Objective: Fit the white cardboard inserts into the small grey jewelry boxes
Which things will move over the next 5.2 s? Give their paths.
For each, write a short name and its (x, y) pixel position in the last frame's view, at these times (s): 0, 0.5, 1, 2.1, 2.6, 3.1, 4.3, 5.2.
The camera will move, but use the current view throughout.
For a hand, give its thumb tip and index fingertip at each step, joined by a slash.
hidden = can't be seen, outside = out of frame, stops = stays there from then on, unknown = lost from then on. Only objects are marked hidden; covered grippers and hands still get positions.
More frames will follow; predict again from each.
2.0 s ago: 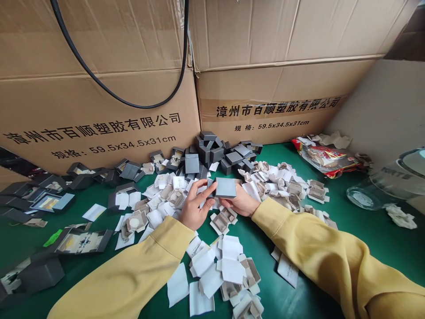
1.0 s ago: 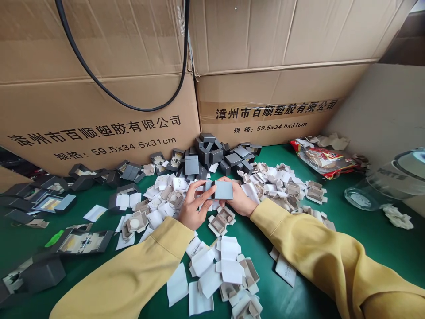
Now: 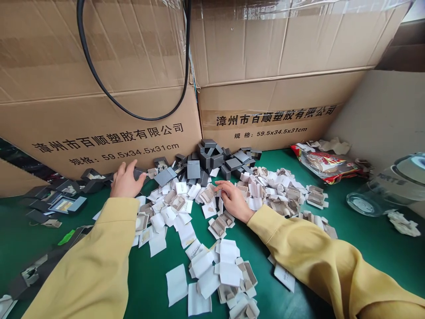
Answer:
hinged grey jewelry box: (138, 175) (138, 176) (216, 193) (209, 195) (213, 196) (212, 207) (202, 193) (208, 200)
left hand: (148, 174)/(140, 163) (141, 175)/(136, 166) (206, 202)/(216, 189) (205, 204)/(203, 190) (198, 201)/(199, 190) (209, 199)/(212, 198) (197, 188)/(210, 189) (208, 197)/(211, 187)
right hand: (224, 193)/(214, 193) (221, 194)/(214, 197) (217, 198)/(213, 180) (217, 201)/(212, 186) (227, 184)/(217, 182) (223, 189)/(218, 195) (227, 180)/(225, 179) (218, 197)/(217, 199)

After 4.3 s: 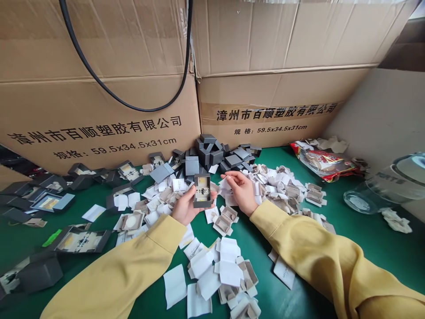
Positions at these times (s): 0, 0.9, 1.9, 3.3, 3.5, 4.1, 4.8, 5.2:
hinged grey jewelry box: (202, 191) (210, 198) (210, 198) (201, 193) (201, 193) (202, 194) (199, 200) (200, 199)
left hand: (196, 185)/(209, 186) (208, 195)/(210, 184) (214, 201)/(213, 187) (205, 189)/(208, 185) stops
right hand: (227, 177)/(225, 175) (218, 194)/(217, 197) (216, 197)/(214, 201) (204, 217)/(206, 207) (203, 217)/(208, 209) (203, 221)/(207, 210) (216, 191)/(211, 189) (216, 189)/(218, 196)

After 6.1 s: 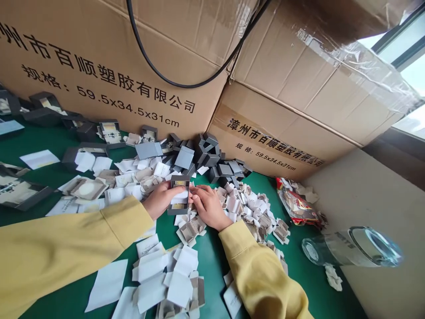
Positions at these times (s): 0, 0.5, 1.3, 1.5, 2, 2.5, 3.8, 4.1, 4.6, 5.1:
hinged grey jewelry box: (179, 195) (180, 195) (183, 198) (183, 199) (183, 198) (194, 197) (195, 201) (195, 201) (195, 202) (193, 205)
flat white cardboard insert: (180, 197) (180, 196) (184, 199) (184, 199) (184, 198) (192, 195) (192, 200) (192, 199) (192, 202) (190, 209)
left hand: (187, 188)/(190, 184) (186, 189)/(190, 188) (189, 191)/(192, 188) (191, 191)/(194, 188) (191, 190)/(195, 184) (190, 188)/(195, 184) (192, 192)/(198, 189) (192, 191)/(197, 187) (193, 192)/(198, 188) (192, 198)/(197, 192)
right hand: (193, 196)/(189, 198) (198, 194)/(196, 190) (193, 201)/(193, 189) (200, 192)/(197, 189) (204, 192)/(200, 184) (205, 194)/(201, 192) (204, 193)/(199, 193) (202, 193)/(198, 192) (201, 194)/(198, 196) (200, 197)/(202, 190)

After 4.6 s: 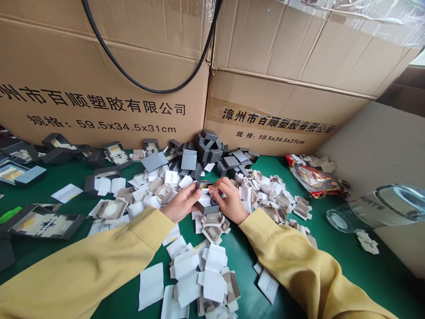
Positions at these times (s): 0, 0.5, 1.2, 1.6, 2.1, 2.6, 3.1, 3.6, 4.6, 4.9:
hinged grey jewelry box: (209, 199) (208, 202) (191, 195) (190, 194) (189, 194) (190, 202) (196, 207) (196, 204) (189, 198) (185, 197)
flat white cardboard insert: (206, 200) (206, 207) (192, 193) (191, 193) (190, 193) (192, 201) (196, 210) (196, 207) (189, 199) (186, 197)
folded white cardboard insert: hidden hidden hidden hidden (213, 204) (210, 198) (213, 194) (212, 193) (211, 187) (206, 189)
left hand: (204, 190)/(208, 186) (205, 196)/(208, 189) (194, 180)/(197, 185) (193, 180)/(197, 184) (192, 180)/(198, 185) (195, 186)/(205, 188) (202, 192)/(209, 189) (198, 189)/(205, 181) (190, 183)/(199, 178) (187, 181)/(194, 179)
right hand: (212, 190)/(210, 193) (212, 193)/(213, 187) (204, 199)/(202, 199) (202, 213)/(201, 209) (204, 204)/(205, 206) (216, 185)/(215, 182) (222, 182)/(221, 176) (210, 191)/(214, 189) (221, 193)/(215, 188) (207, 198)/(206, 188)

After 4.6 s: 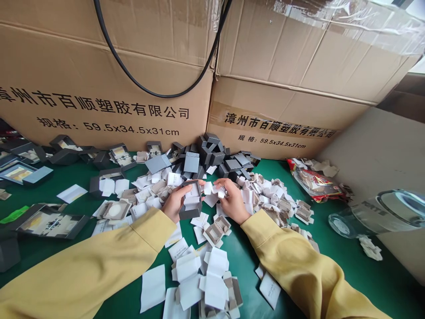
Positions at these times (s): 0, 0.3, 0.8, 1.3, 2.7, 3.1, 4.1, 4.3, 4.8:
hinged grey jewelry box: (191, 200) (188, 198) (182, 195) (184, 196) (191, 201) (192, 201) (196, 201) stops
flat white cardboard insert: (192, 201) (189, 198) (184, 194) (186, 195) (192, 204) (193, 205) (197, 205) (198, 203) (200, 206)
folded white cardboard insert: (213, 190) (208, 191) (204, 188) (206, 188) (207, 191) (207, 192) (211, 188) (211, 189) (213, 191)
left hand: (193, 185)/(202, 181) (190, 183)/(197, 181) (184, 180)/(192, 177) (186, 181)/(195, 179) (195, 186)/(201, 185) (197, 188)/(202, 185) (200, 188)/(201, 180) (197, 187)/(197, 179) (202, 192)/(200, 190)
right hand: (223, 195)/(217, 191) (210, 201)/(208, 190) (207, 201)/(206, 187) (210, 199)/(209, 186) (208, 201)/(207, 185) (208, 200)/(207, 186) (212, 196)/(212, 182) (211, 198)/(211, 183) (213, 200)/(214, 184)

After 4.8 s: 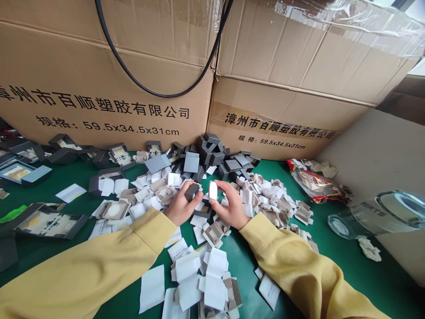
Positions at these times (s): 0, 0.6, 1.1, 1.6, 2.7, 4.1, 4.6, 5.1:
folded white cardboard insert: (213, 191) (204, 200) (203, 199) (202, 199) (201, 200) (198, 203) (195, 198) (195, 198)
left hand: (202, 193)/(199, 190) (202, 197)/(198, 188) (202, 197)/(199, 188) (202, 194)/(200, 188) (198, 190)/(196, 189) (197, 189)/(196, 189) (191, 184)/(194, 189) (191, 183)/(194, 189)
right hand: (213, 200)/(214, 184) (205, 210)/(203, 193) (203, 209)/(201, 192) (202, 209)/(201, 191) (203, 209)/(203, 199) (203, 218)/(199, 206) (206, 213)/(197, 206) (205, 213)/(197, 209)

